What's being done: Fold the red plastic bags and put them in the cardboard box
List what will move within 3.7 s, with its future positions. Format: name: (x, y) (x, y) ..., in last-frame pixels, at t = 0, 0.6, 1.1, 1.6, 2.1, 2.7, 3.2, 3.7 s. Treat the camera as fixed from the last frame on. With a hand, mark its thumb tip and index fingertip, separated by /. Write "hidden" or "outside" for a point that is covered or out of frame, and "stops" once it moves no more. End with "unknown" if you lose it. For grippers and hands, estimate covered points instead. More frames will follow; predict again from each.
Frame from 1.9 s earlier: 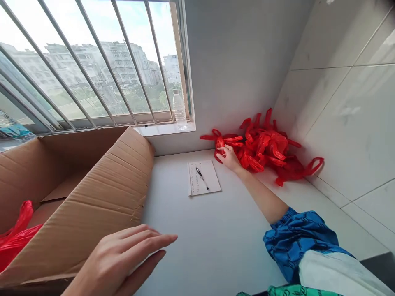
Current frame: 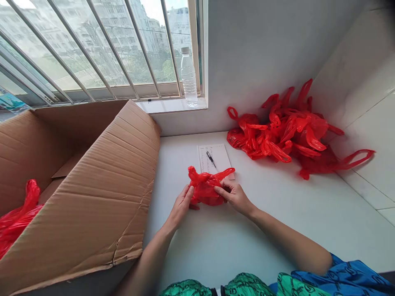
knotted red plastic bag: (207, 189) (207, 199) (204, 198) (206, 197) (210, 200) (208, 201) (208, 202) (211, 203)
left hand: (197, 189)/(200, 188) (201, 191)/(201, 196) (186, 193)/(191, 188) (187, 196)/(192, 193) (206, 202)/(207, 199) (208, 204)/(208, 188) stops
right hand: (215, 190)/(221, 195) (211, 203)/(210, 197) (225, 200)/(228, 199) (227, 196)/(229, 199) (223, 202)/(227, 201) (207, 215)/(208, 188) (207, 215)/(208, 188) (215, 205)/(215, 181)

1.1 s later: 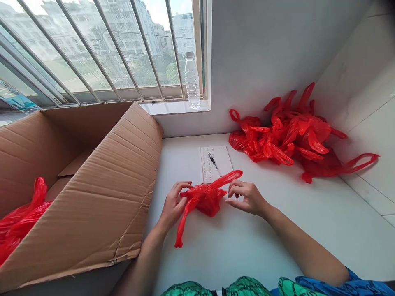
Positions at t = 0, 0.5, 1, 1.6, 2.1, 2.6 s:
knotted red plastic bag: (206, 199) (207, 198) (211, 201) (209, 202) (209, 202) (212, 204)
left hand: (187, 193)/(192, 189) (188, 196)/(193, 194) (207, 203)/(208, 200) (209, 205)/(209, 189) stops
right hand: (226, 201)/(229, 201) (228, 197)/(230, 200) (224, 204)/(228, 202) (208, 216)/(209, 189) (208, 216)/(209, 189) (216, 206)/(216, 182)

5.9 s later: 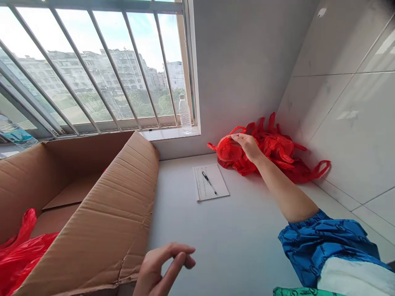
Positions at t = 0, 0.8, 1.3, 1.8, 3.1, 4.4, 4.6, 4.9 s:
knotted red plastic bag: (228, 150) (209, 211) (211, 210) stops
left hand: (184, 255)/(193, 254) (202, 223)/(201, 204) (198, 217)/(199, 202) (212, 220)/(211, 202) stops
right hand: (233, 136)/(228, 138) (220, 222)/(229, 222) (225, 204)/(235, 208) (214, 225)/(214, 199) stops

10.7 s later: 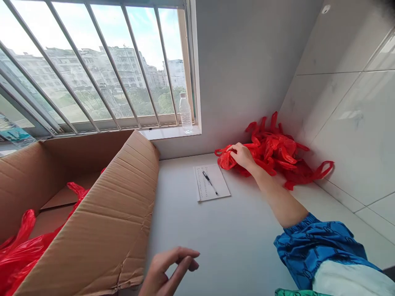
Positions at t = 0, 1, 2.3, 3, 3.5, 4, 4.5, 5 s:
knotted red plastic bag: (228, 159) (212, 215) (210, 219) (212, 221) (213, 221) (214, 226) (203, 214) (218, 210)
right hand: (231, 153)/(228, 152) (213, 218)/(211, 199) (210, 224)/(208, 203) (215, 220)/(210, 202) (218, 219)/(216, 216) (220, 215)/(225, 213) (228, 194)/(221, 193) (224, 203)/(222, 196)

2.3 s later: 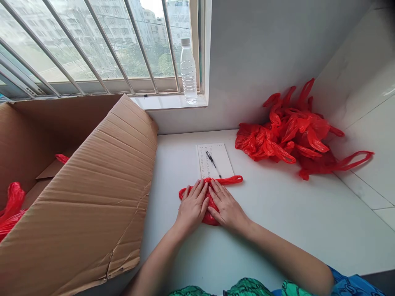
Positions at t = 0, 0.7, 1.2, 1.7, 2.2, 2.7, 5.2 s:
knotted red plastic bag: (209, 202) (211, 205) (212, 205) (213, 210) (202, 203) (219, 198) (54, 201)
left hand: (208, 198)/(210, 184) (204, 195)/(209, 183) (200, 192)/(207, 184) (203, 193)/(202, 182) (196, 187)/(206, 184) (201, 189)/(207, 186) (45, 189)/(49, 178)
right hand: (209, 207)/(207, 186) (214, 205)/(210, 186) (218, 204)/(215, 200) (221, 201)/(226, 198) (233, 182)/(224, 178) (228, 192)/(225, 183) unknown

